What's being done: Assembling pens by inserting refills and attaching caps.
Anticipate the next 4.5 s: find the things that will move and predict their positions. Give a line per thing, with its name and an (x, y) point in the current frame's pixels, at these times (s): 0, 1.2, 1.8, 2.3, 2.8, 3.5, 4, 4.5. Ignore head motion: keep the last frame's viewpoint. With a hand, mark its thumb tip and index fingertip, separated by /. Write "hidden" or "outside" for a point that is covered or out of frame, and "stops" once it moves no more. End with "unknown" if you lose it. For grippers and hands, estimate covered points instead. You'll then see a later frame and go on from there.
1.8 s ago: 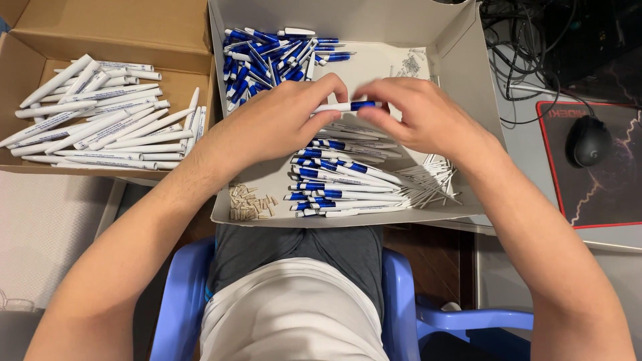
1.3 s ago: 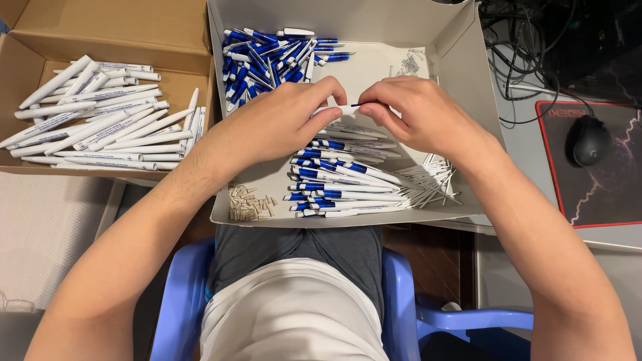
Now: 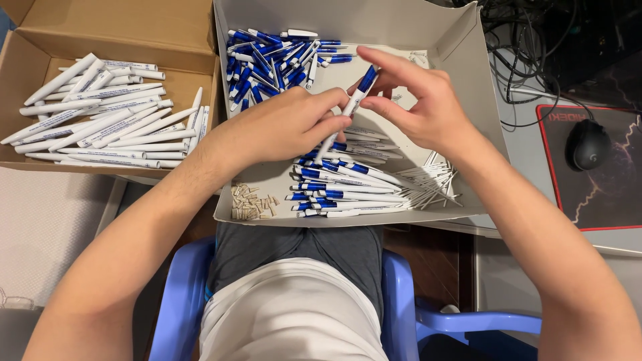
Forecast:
white pen with blue cap: (347, 112) (356, 144) (360, 150) stops
thin white ink refill: hidden hidden hidden hidden hidden (384, 121) (349, 94) (342, 88)
left hand: (347, 118)/(335, 126) (310, 85)/(310, 92) (307, 87)/(307, 94) (295, 82)/(297, 89) (290, 85)/(291, 92) (341, 120)/(338, 108) (326, 108)/(319, 121) (316, 109)/(323, 102)
right hand: (360, 104)/(362, 54) (342, 150)/(325, 137) (361, 136)/(364, 140) (419, 165)/(419, 171) (424, 172)/(428, 170) (392, 124)/(390, 118) (390, 56)/(374, 64) (390, 103)/(388, 99)

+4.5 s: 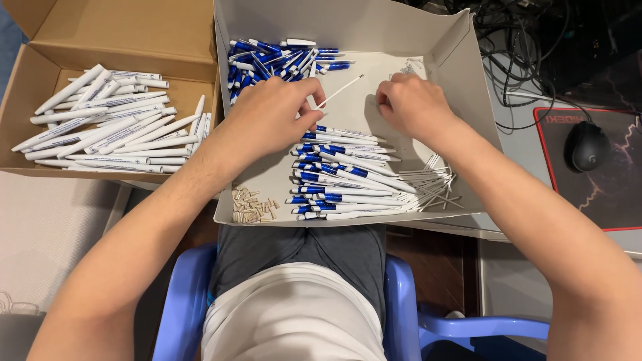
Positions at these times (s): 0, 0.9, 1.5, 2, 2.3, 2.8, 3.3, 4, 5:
thin white ink refill: (338, 92) (333, 98) (335, 98) (335, 105) (347, 91) (385, 61) (386, 63) (382, 75) (395, 69)
small metal spring: hidden (369, 81) (365, 90) (355, 99) (369, 82) (401, 45) hidden hidden hidden
left hand: (313, 113)/(320, 107) (308, 102)/(308, 128) (309, 103)/(314, 123) (320, 110)/(318, 127) (324, 102)/(325, 115) (295, 73)/(297, 75) (218, 11)/outside (182, 120)/(182, 129) (304, 74)/(296, 78)
right hand: (387, 107)/(385, 104) (378, 84)/(374, 85) (372, 91)/(367, 91) (363, 98)/(360, 99) (360, 90)/(353, 86) (384, 54)/(384, 61) (388, 60)/(369, 69) (379, 68)/(364, 82) (389, 68)/(381, 70)

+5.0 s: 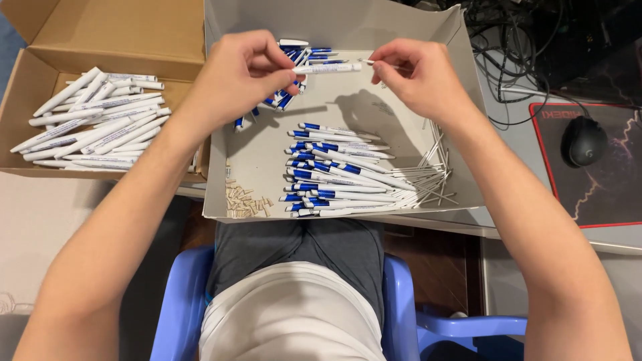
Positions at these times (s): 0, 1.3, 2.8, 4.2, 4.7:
thin white ink refill: (384, 67) (361, 87) hidden hidden hidden
white printed pen barrel: (313, 69) (316, 117) (275, 68) (236, 45) (238, 43)
left hand: (293, 74)/(285, 77) (317, 124)/(324, 117) (272, 89)/(275, 73) (268, 72)/(246, 63) (267, 73)/(249, 64)
right hand: (379, 66)/(371, 69) (354, 97)/(346, 74) (319, 84)/(312, 77) (263, 157)/(254, 151) (247, 154)/(241, 158)

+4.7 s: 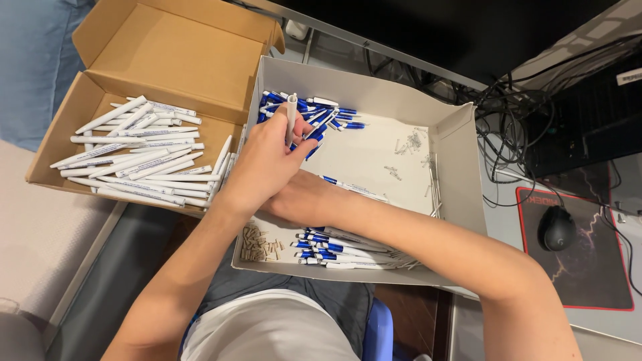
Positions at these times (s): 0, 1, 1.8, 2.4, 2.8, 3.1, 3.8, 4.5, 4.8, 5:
white printed pen barrel: (291, 120) (290, 125) (299, 133) (320, 145) (322, 146) (322, 148) (334, 151) (334, 154) (333, 156) (332, 159)
blue pen cap with white clip: (314, 133) (314, 137) (323, 150) (345, 160) (345, 160) (345, 160) (386, 145) (386, 149) stops
small beige plastic insert: hidden hidden (338, 169) (358, 156) hidden hidden hidden hidden hidden hidden
left hand: (310, 146)/(297, 140) (309, 147)/(296, 143) (314, 159)/(303, 150) (332, 171)/(326, 164) (331, 171)/(327, 164) (332, 172)/(327, 164) (339, 156)/(348, 147) (337, 156)/(351, 151) (338, 158)/(351, 155) (337, 161)/(350, 157)
right hand: (269, 200)/(263, 202) (247, 219)/(250, 212) (345, 175)/(337, 165) (363, 157)/(360, 151) (357, 161)/(354, 153) (351, 171)/(346, 154) (385, 149)/(381, 135) (381, 152)/(377, 144) (377, 154)/(373, 147) (376, 154)/(370, 147)

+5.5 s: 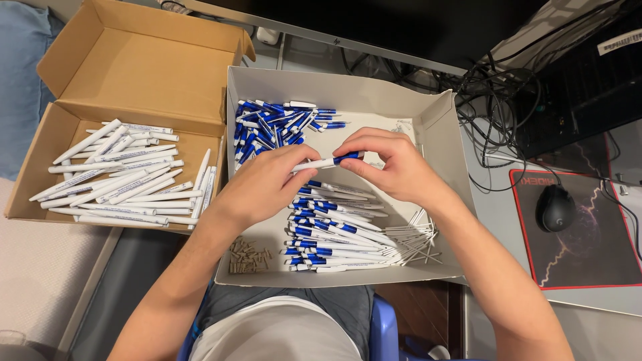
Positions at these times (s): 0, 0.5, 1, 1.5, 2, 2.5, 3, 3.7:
blue pen cap with white clip: (348, 157) (344, 173) (346, 166) (346, 167) stops
right hand: (341, 161)/(332, 154) (343, 166)/(331, 162) (345, 169)/(340, 163) (346, 174)/(337, 167) (346, 174)/(339, 166) (341, 181)/(335, 164) (348, 171)/(344, 179) (340, 182)/(339, 167)

